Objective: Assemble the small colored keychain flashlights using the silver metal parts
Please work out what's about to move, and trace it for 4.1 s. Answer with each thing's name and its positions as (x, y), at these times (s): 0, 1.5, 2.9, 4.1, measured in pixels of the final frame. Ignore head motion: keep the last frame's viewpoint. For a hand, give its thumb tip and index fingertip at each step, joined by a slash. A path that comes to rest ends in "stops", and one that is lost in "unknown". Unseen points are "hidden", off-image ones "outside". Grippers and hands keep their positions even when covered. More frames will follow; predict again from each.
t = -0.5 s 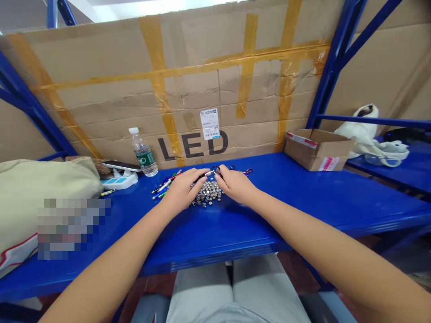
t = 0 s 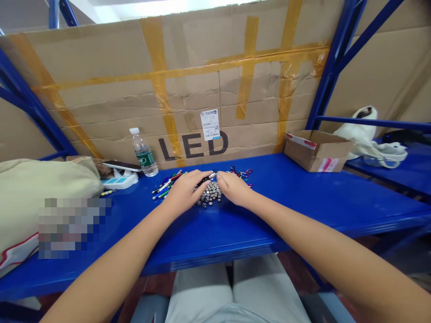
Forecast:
black keychain flashlight: (205, 179) (212, 183) (210, 187) (176, 177)
left hand: (209, 182)/(214, 174) (215, 187)/(218, 179) (216, 190)/(214, 189) (178, 178)/(180, 176)
right hand: (216, 175)/(217, 184) (220, 169)/(225, 188) (214, 179)/(220, 190) (219, 185)/(231, 190)

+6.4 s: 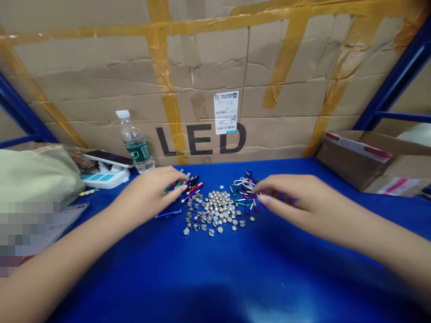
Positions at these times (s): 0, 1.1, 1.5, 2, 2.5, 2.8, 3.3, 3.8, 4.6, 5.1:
red keychain flashlight: hidden (196, 169) (216, 202) (222, 205) (222, 202) (222, 201) (207, 191) (208, 193) (213, 197) (216, 200)
left hand: (184, 185)/(185, 178) (205, 176)/(199, 176) (227, 206)/(228, 203) (233, 211)/(235, 210) (231, 209)/(231, 206) (229, 206)/(236, 200) (218, 194)/(220, 188) (219, 196)/(220, 190) (222, 203)/(226, 200) (225, 206)/(226, 206)

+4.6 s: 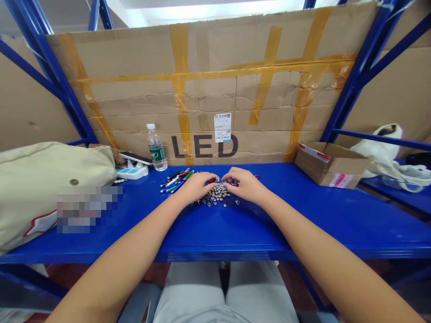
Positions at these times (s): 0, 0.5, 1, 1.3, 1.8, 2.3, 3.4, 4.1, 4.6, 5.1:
right hand: (225, 184)/(221, 183) (223, 181)/(218, 180) (224, 183)/(220, 180) (223, 184)/(218, 181) (227, 194)/(226, 195) (224, 180)/(222, 180) (225, 207)/(223, 205) (227, 198)/(225, 198) (227, 197)/(224, 198) (226, 194)/(226, 196)

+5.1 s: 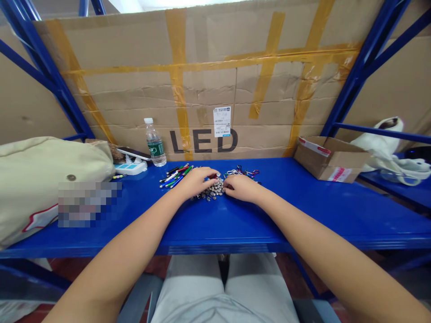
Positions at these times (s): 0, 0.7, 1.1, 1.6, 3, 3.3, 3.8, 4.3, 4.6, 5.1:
red keychain flashlight: (212, 178) (213, 178) (213, 177) (212, 175) (216, 181) (217, 179) (219, 177) (221, 175) (218, 177) (221, 174)
right hand: (225, 189)/(225, 191) (223, 181)/(222, 180) (222, 177)/(220, 176) (234, 194)/(236, 189) (227, 181)/(224, 179) (226, 179)/(227, 182) (225, 174)/(232, 182) (225, 168)/(230, 180) (227, 172)/(230, 179) (225, 168)/(229, 180)

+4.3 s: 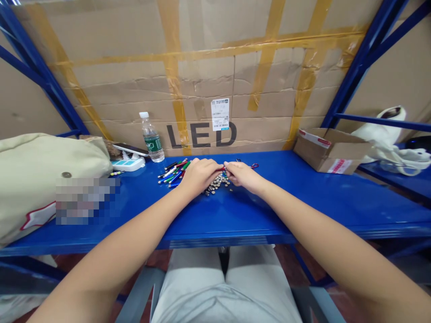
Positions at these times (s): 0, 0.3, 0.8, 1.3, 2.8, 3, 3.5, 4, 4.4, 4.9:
red keychain flashlight: (220, 170) (216, 171) (220, 169) (208, 164) (216, 174) (213, 169) (213, 168) (215, 171) (215, 174) (216, 169)
flashlight end cap with carabiner: (255, 166) (255, 166) (255, 166) (255, 166) (223, 172) (225, 168) stops
left hand: (222, 171)/(222, 169) (221, 173)/(223, 172) (221, 170)/(221, 171) (214, 166)/(214, 164) (226, 175)/(220, 182) (223, 169)/(218, 175) (221, 167)/(214, 175) (220, 171)/(213, 179) (219, 177)/(214, 182) (219, 172)/(222, 168)
right hand: (224, 162)/(229, 174) (225, 166)/(229, 173) (223, 162)/(227, 174) (260, 162)/(256, 160) (227, 174)/(224, 173) (224, 173)/(222, 167) (224, 173)/(223, 169) (224, 175)/(222, 174) (224, 172)/(226, 170) (224, 172)/(226, 168)

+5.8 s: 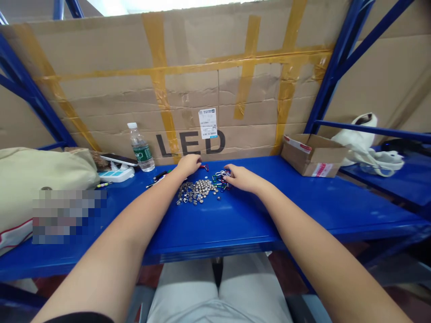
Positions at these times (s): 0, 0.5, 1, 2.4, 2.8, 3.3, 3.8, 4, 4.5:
dark red keychain flashlight: hidden (179, 176) (194, 185) stops
left hand: (200, 165)/(201, 164) (183, 181)/(181, 181) (198, 190)/(201, 187) (199, 193)/(204, 191) (199, 191)/(204, 189) stops
right hand: (224, 178)/(223, 170) (218, 196)/(218, 194) (220, 208)/(218, 202) (209, 187)/(207, 185) (212, 187)/(210, 182) (209, 191)/(205, 187) (217, 194)/(215, 194) stops

